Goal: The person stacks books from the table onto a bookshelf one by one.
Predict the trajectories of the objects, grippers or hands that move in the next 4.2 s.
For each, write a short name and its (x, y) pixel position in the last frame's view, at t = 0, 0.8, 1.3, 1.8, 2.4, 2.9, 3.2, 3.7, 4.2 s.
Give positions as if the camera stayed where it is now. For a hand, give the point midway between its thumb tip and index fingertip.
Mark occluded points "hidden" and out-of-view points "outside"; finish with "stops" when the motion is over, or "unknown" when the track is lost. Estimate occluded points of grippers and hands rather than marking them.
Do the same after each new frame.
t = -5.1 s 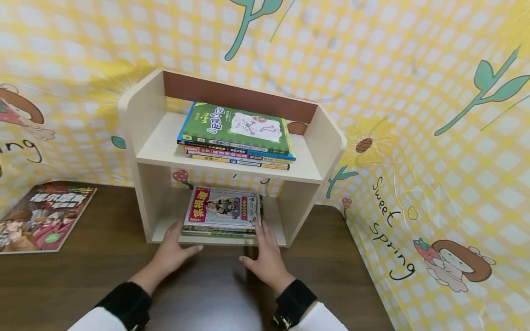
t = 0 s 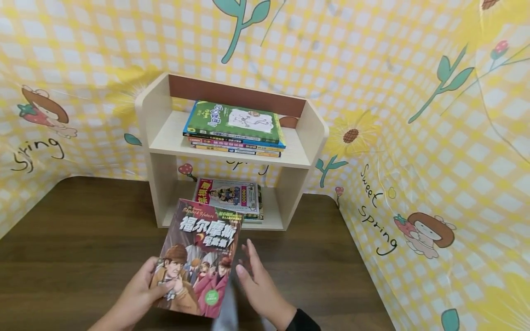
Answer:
maroon Sherlock Holmes book: (199, 259) (209, 238) (217, 243) (228, 251) (227, 259) (229, 270) (229, 268) (230, 260) (225, 245)
left hand: (167, 272) (185, 258) (193, 260) (193, 259) (180, 249) (188, 256) (190, 258) (191, 254) (187, 246)
right hand: (235, 249) (231, 242) (241, 236) (251, 238) (249, 241) (251, 246) (252, 243) (255, 231) (262, 219)

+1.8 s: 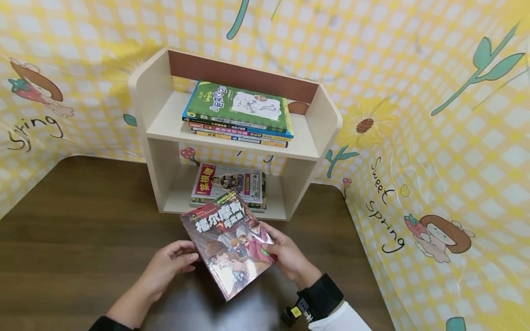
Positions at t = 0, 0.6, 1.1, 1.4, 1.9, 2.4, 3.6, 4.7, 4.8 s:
maroon Sherlock Holmes book: (228, 244) (227, 252) (229, 264) (229, 262) (230, 253) (225, 239) (224, 212) (239, 133) (240, 133)
left hand: (192, 250) (179, 239) (187, 249) (189, 251) (190, 246) (186, 239) (180, 220) (197, 132) (198, 131)
right hand: (252, 232) (250, 235) (252, 240) (253, 237) (257, 225) (265, 213) (262, 222) (274, 145) (273, 143)

